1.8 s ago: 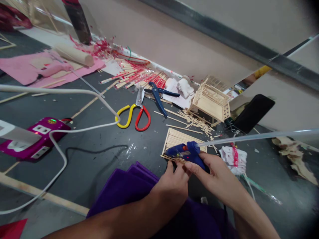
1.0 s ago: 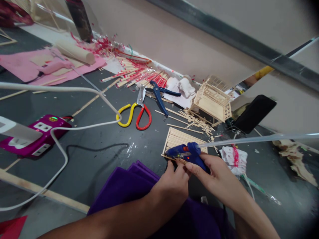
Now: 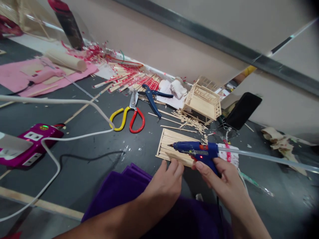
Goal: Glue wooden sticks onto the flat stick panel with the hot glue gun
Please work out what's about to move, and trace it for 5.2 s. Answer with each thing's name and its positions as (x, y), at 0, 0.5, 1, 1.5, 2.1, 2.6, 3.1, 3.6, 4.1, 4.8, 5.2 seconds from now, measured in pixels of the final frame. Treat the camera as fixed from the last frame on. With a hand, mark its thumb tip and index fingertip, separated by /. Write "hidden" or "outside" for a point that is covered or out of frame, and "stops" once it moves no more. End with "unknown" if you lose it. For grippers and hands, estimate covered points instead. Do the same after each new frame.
blue hot glue gun: (200, 151) (203, 156) (225, 171) (219, 177) (221, 177) (226, 179) (226, 179) (232, 181) (234, 183) (234, 182) (237, 183)
left hand: (180, 177)/(182, 164) (179, 177)/(182, 165) (174, 173)/(181, 162) (173, 173)/(181, 162) stops
right hand: (196, 162)/(196, 170) (200, 166)/(194, 166) (221, 181)/(214, 182) (217, 186)/(210, 186) (219, 186)/(214, 187) (224, 188)/(219, 192) (223, 188)/(219, 192) (229, 190)/(224, 192) (232, 192)/(225, 195) (232, 192)/(224, 193) (234, 192)/(228, 196)

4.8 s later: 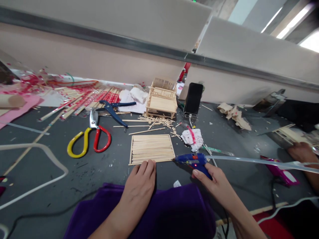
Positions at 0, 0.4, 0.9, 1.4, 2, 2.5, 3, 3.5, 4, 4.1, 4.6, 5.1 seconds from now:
blue hot glue gun: (196, 161) (198, 160) (197, 160) (194, 160) (194, 160) (200, 160) (201, 158) (167, 162) (155, 161) stops
left hand: (148, 174)/(155, 162) (147, 174)/(155, 163) (147, 173)/(155, 162) (148, 174)/(155, 162) (147, 173)/(155, 162) (148, 173)/(155, 162) (147, 174)/(155, 162) (129, 166)/(132, 160) stops
right hand: (195, 169)/(193, 173) (196, 169)/(196, 173) (195, 169)/(194, 171) (193, 169)/(193, 171) (194, 169)/(195, 176) (198, 168)/(201, 175) (197, 168)/(196, 172) (166, 171)/(167, 177) (155, 170)/(156, 174) stops

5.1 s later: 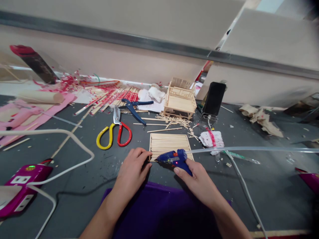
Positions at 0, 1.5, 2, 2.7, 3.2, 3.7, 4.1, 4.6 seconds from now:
blue hot glue gun: (177, 158) (197, 159) (206, 160) (241, 144) (226, 145) stops
left hand: (150, 162)/(154, 155) (150, 162)/(153, 154) (150, 162)/(153, 154) (153, 163)/(153, 151) (155, 165)/(156, 145) (156, 164)/(158, 144) (155, 162)/(160, 145) (147, 153)/(149, 143)
right hand: (177, 168)/(177, 171) (198, 169)/(198, 174) (207, 170)/(207, 174) (240, 148)/(239, 152) (234, 151)/(233, 151) (195, 164)/(191, 155) (194, 162)/(188, 153) (206, 158)/(202, 150)

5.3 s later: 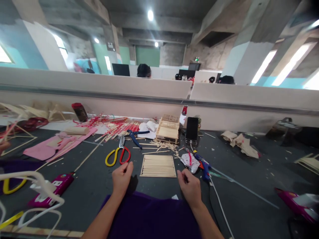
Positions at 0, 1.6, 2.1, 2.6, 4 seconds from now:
thin wooden stick: (156, 152) (156, 152) (156, 152) (156, 152) (142, 145)

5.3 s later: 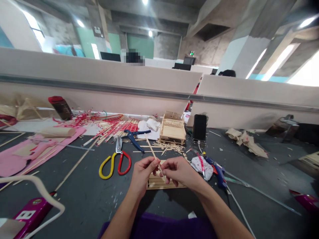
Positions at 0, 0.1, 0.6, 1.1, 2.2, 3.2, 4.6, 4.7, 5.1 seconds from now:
thin wooden stick: (155, 157) (155, 157) (150, 156) (141, 146) (138, 141) (136, 149) (138, 147) (138, 147) (137, 149)
left hand: (160, 161)/(160, 163) (159, 161)/(160, 162) (155, 159)/(155, 160) (150, 155)/(150, 155) (148, 155)/(146, 153) (144, 152)/(142, 152) (150, 156)/(149, 155) (148, 156)/(148, 155) (145, 153)/(145, 153)
right hand: (162, 173)/(160, 175) (163, 173)/(160, 174) (159, 172)/(157, 170) (156, 166)/(155, 168) (149, 161)/(151, 165) unknown

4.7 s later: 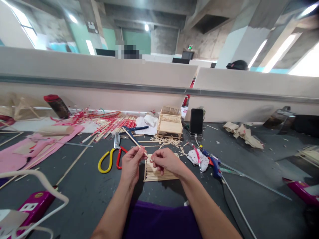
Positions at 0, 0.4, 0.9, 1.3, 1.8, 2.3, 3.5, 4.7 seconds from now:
thin wooden stick: (135, 141) (133, 144) (146, 146) (158, 145) (162, 146) (155, 138) (169, 151) (171, 146)
left hand: (144, 149)/(144, 148) (141, 147)/(141, 147) (145, 148)/(148, 151) (158, 154)/(160, 154) (159, 159)/(163, 158) (158, 161)/(158, 168) (136, 148)/(134, 147) (149, 152)/(147, 156)
right hand: (152, 159)/(152, 164) (170, 136)/(169, 138) (172, 135)/(171, 141) (157, 140)/(159, 142) (162, 143)/(162, 147) (154, 142)/(152, 147) (174, 138)/(172, 141) (176, 137)/(175, 140)

